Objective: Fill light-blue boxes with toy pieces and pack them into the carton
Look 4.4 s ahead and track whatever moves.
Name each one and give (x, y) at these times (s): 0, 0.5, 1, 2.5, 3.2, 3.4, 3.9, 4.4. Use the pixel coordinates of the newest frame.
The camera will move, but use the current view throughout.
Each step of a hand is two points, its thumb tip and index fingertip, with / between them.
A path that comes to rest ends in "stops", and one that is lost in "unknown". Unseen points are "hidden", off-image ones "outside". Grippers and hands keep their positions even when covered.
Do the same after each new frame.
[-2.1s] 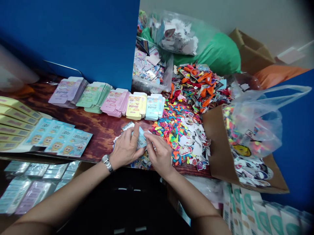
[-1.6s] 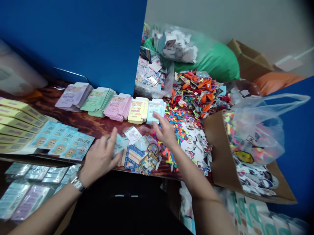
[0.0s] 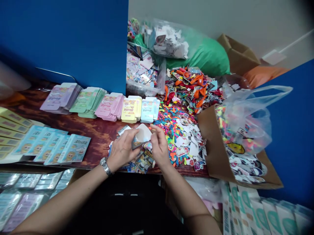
light-blue toy box: (141, 136) (136, 138) (135, 137) (126, 133) (139, 138) (142, 138) (144, 141) (148, 139)
printed paper card: hidden hidden hidden (134, 124) (140, 135) (142, 136) (143, 140) (148, 136)
small white sticker: hidden hidden hidden hidden hidden (187, 116) (190, 119) (170, 131)
left hand: (138, 145)/(139, 130) (137, 145)/(134, 124) (138, 145)/(132, 122) (129, 142)/(119, 128) (138, 144)/(135, 129) (142, 146)/(137, 128) (143, 150)/(144, 135) (146, 148)/(143, 125)
right hand: (151, 135)/(147, 127) (142, 140)/(135, 133) (144, 135)/(143, 124) (142, 130)/(146, 118) (158, 132)/(154, 128) (185, 117)/(189, 114) (190, 117)/(189, 118) (172, 130)/(175, 133)

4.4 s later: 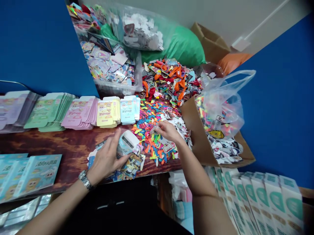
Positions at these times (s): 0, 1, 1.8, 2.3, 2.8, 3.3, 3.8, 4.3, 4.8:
light-blue toy box: (127, 144) (131, 144) (130, 144) (131, 144) (132, 145) stops
left hand: (129, 153)/(121, 129) (130, 151)/(126, 132) (129, 151)/(125, 132) (130, 152)/(127, 133) (131, 153)/(128, 133) (133, 149)/(129, 129) stops
right hand: (156, 128)/(159, 131) (151, 112)/(149, 111) (159, 111)/(158, 111) (159, 109)/(157, 107) (158, 114)/(154, 113) (163, 112)/(160, 112) (157, 111)/(153, 110) (157, 107)/(153, 107) (157, 110)/(159, 110)

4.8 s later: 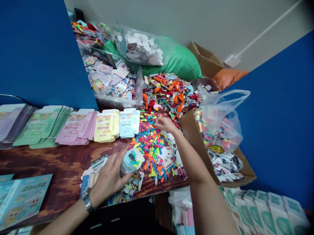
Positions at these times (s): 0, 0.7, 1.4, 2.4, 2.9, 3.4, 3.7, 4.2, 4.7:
light-blue toy box: (132, 161) (127, 158) (121, 163) (111, 173) (108, 173) (106, 175) (104, 177) (100, 177) (18, 205)
left hand: (131, 169)/(128, 147) (128, 165)/(123, 145) (126, 169)/(118, 147) (121, 175)/(107, 152) (116, 175)/(100, 154) (112, 177)/(99, 156) (109, 182)/(98, 158) (107, 183)/(102, 159) (41, 215)/(38, 188)
right hand: (156, 122)/(157, 122) (156, 123)/(155, 123) (123, 159)/(121, 155) (120, 170)/(114, 168) (117, 172)/(109, 166) (115, 177)/(105, 167) (113, 176)/(109, 160) (110, 183)/(104, 167) (60, 200)/(45, 188)

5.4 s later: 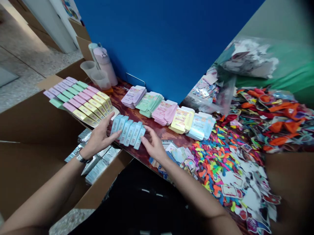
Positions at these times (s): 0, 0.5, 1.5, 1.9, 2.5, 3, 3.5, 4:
light-blue toy box: (136, 134) (146, 133) (147, 133) (149, 132) (144, 131) (113, 114) (107, 112) (109, 115)
light-blue toy box: (140, 137) (151, 133) (152, 134) (154, 132) (148, 129) (116, 111) (110, 108) (112, 111)
row of four light-blue boxes: (123, 129) (133, 133) (133, 133) (134, 135) (132, 133) (99, 121) (95, 119) (99, 121)
left hand: (122, 131)/(115, 113) (132, 144)/(134, 130) (132, 144)/(133, 123) (132, 146)/(131, 122) (131, 149)/(134, 136) (109, 136)/(104, 125) (104, 129)/(97, 119) (100, 124)/(97, 118)
right hand: (141, 137)/(144, 126) (145, 141)/(144, 129) (146, 137)/(150, 120) (146, 137)/(153, 117) (142, 145)/(144, 127) (114, 125)/(111, 105) (109, 118)/(107, 106) (103, 115)/(107, 108)

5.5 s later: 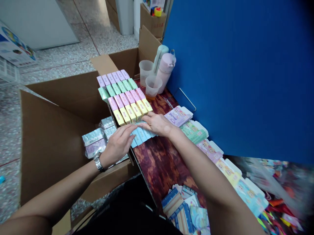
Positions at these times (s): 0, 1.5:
light-blue toy box: (147, 133) (144, 124)
light-blue toy box: (152, 133) (149, 122)
row of four light-blue boxes: (137, 136) (132, 129)
left hand: (134, 136)/(139, 126) (129, 123)/(119, 102)
right hand: (138, 125)/(143, 122) (133, 111)/(138, 97)

